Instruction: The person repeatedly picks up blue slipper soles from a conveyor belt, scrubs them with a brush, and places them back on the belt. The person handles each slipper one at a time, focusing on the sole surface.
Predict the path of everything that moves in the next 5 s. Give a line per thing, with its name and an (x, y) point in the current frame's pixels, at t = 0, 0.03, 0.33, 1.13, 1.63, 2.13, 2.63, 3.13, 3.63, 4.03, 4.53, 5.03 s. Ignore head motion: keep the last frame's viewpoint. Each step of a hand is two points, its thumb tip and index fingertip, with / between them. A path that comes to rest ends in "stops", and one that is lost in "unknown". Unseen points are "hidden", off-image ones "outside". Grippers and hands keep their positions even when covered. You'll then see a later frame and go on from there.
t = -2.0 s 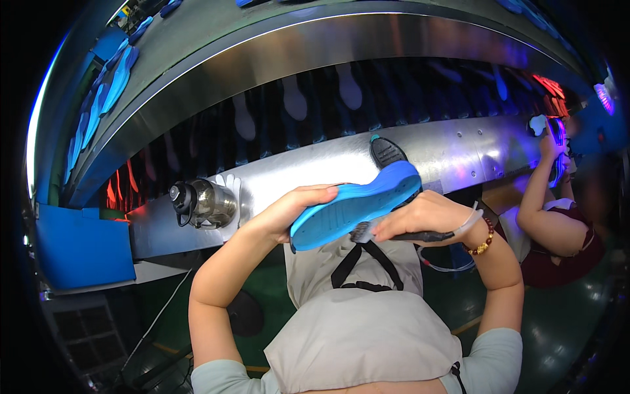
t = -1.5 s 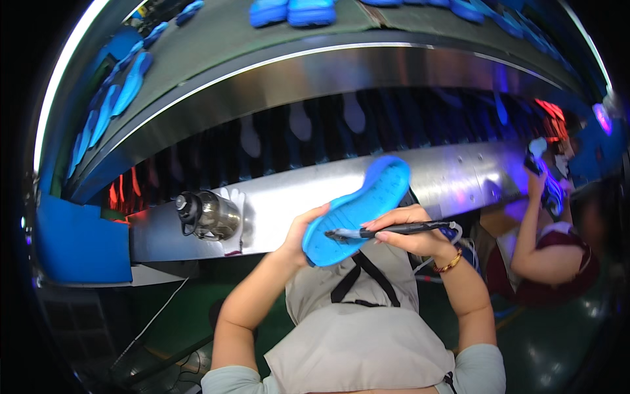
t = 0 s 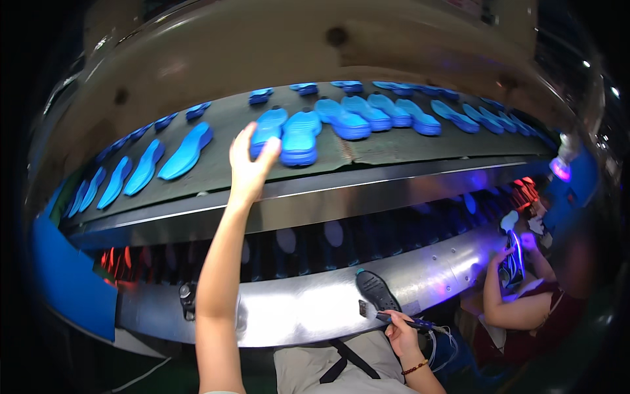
black-handled brush with hose: (392, 317) (392, 318) (379, 318) (397, 323) (392, 312) (388, 303) (382, 311) (370, 315) (371, 315) (374, 315) (373, 307) (365, 288)
blue slipper sole: (268, 131) (268, 131) (258, 121) (351, 119) (338, 193) (325, 262) (316, 312) (315, 315) (317, 315) (317, 314) (327, 316) (338, 316)
left hand: (265, 154)/(250, 134) (294, 156)/(269, 130) (290, 137)/(272, 136) (423, 244)/(414, 233) (427, 280)/(419, 271) (408, 291)/(406, 290) (379, 284)/(387, 287) (366, 286)/(374, 288) (353, 289)/(364, 291) (344, 292)/(356, 293) (306, 309)/(334, 308) (303, 300)/(345, 294)
right hand: (395, 315)/(387, 312) (395, 316)/(388, 313) (383, 314)/(375, 311) (389, 320)/(380, 316) (384, 305)/(376, 300) (384, 296)/(377, 294) (366, 308)/(356, 303) (350, 313)/(343, 307) (359, 318)/(352, 309) (363, 317)/(355, 309) (367, 311)/(359, 304) (363, 286)/(358, 282)

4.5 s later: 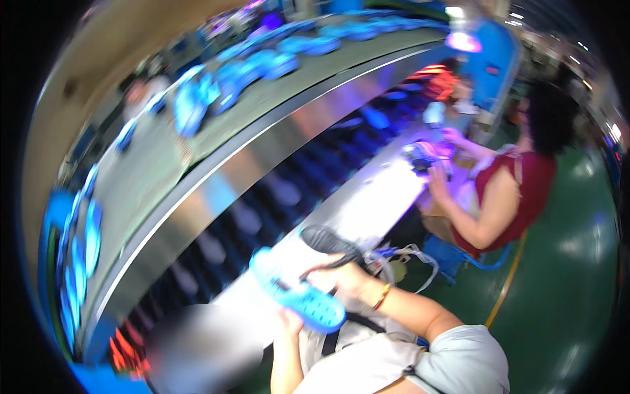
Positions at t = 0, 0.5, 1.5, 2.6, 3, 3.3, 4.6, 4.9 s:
black-handled brush with hose: (317, 270) (299, 254) (303, 289) (289, 306) (286, 287) (289, 284) (293, 286) (295, 284)
blue slipper sole: (296, 292) (295, 291) (283, 295) (250, 299) (249, 297) (250, 295) (256, 290) (257, 288)
left hand: (267, 300)/(292, 285) (254, 295)/(288, 268) (239, 299)/(268, 271) (218, 307)/(238, 278) (214, 305)/(238, 274) (214, 303)/(240, 272) (221, 301)/(241, 271) (222, 298)/(244, 270)
right hand: (313, 276)/(302, 274) (296, 254)/(290, 252) (296, 306)/(286, 303) (286, 323)/(275, 320) (279, 304)/(268, 293) (279, 299)/(271, 290) (287, 298)/(278, 289) (288, 296)/(280, 288)

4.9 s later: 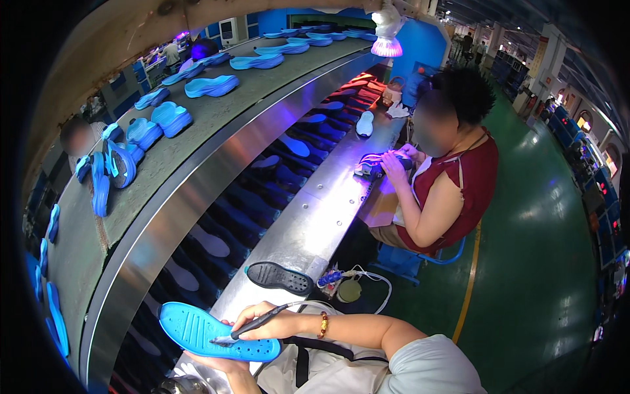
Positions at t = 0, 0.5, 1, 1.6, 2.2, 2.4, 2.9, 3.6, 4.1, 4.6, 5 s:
black-handled brush with hose: (248, 326) (248, 324) (259, 319) (286, 339) (283, 327) (265, 321) (289, 342) (281, 316) (267, 316) (271, 345) (295, 348)
blue slipper sole: (216, 335) (217, 333) (218, 331) (206, 340) (197, 340) (187, 322) (249, 315) (244, 338) (244, 342) (230, 345) (206, 350)
left hand: (186, 351)/(199, 319) (186, 349)/(200, 317) (190, 348)/(204, 316) (183, 360)/(203, 319) (170, 358)/(194, 317) (184, 353)/(200, 310) (228, 337)/(245, 320) (212, 352)/(238, 339) (204, 341)/(233, 311) (191, 348)/(212, 311) (170, 361)/(190, 321)
right hand: (245, 339)/(235, 332) (246, 337)/(236, 329) (251, 336)/(240, 329) (287, 357)/(273, 355) (288, 339)/(274, 337) (267, 328)/(257, 323) (294, 355)/(280, 357) (284, 327)/(270, 326) (263, 328)/(254, 322) (264, 354)/(252, 351) (301, 360)/(284, 361)

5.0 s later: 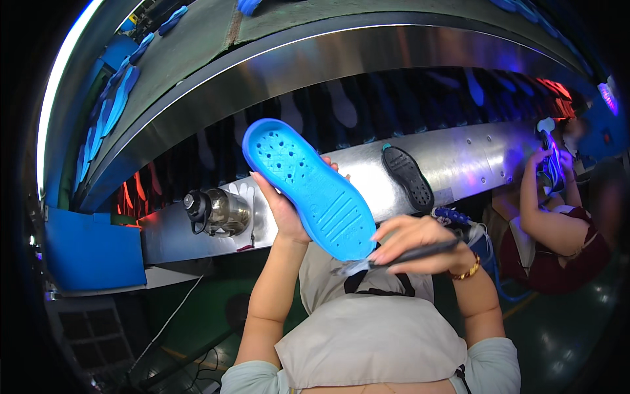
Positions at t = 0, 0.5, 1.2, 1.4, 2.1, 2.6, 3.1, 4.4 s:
black-handled brush with hose: (402, 257) (395, 224) (403, 270) (394, 257) (414, 211) (415, 230) (434, 200) (446, 204)
blue slipper sole: (310, 191) (325, 151) (353, 150) (380, 194) (362, 200) (343, 182) (162, 54) (162, 54)
left hand: (249, 176)/(314, 151) (288, 180)/(330, 154) (303, 161)/(343, 151) (339, 181)/(362, 184) (330, 186)/(357, 190) (297, 193)/(325, 182) (191, 22)/(192, 24) (262, 12)/outside
right hand: (393, 272)/(381, 260) (384, 239)/(377, 222) (385, 282)/(374, 275) (392, 264)/(377, 260) (403, 225)/(389, 213) (414, 232)/(403, 228) (438, 198)/(429, 193) (450, 201)/(442, 198)

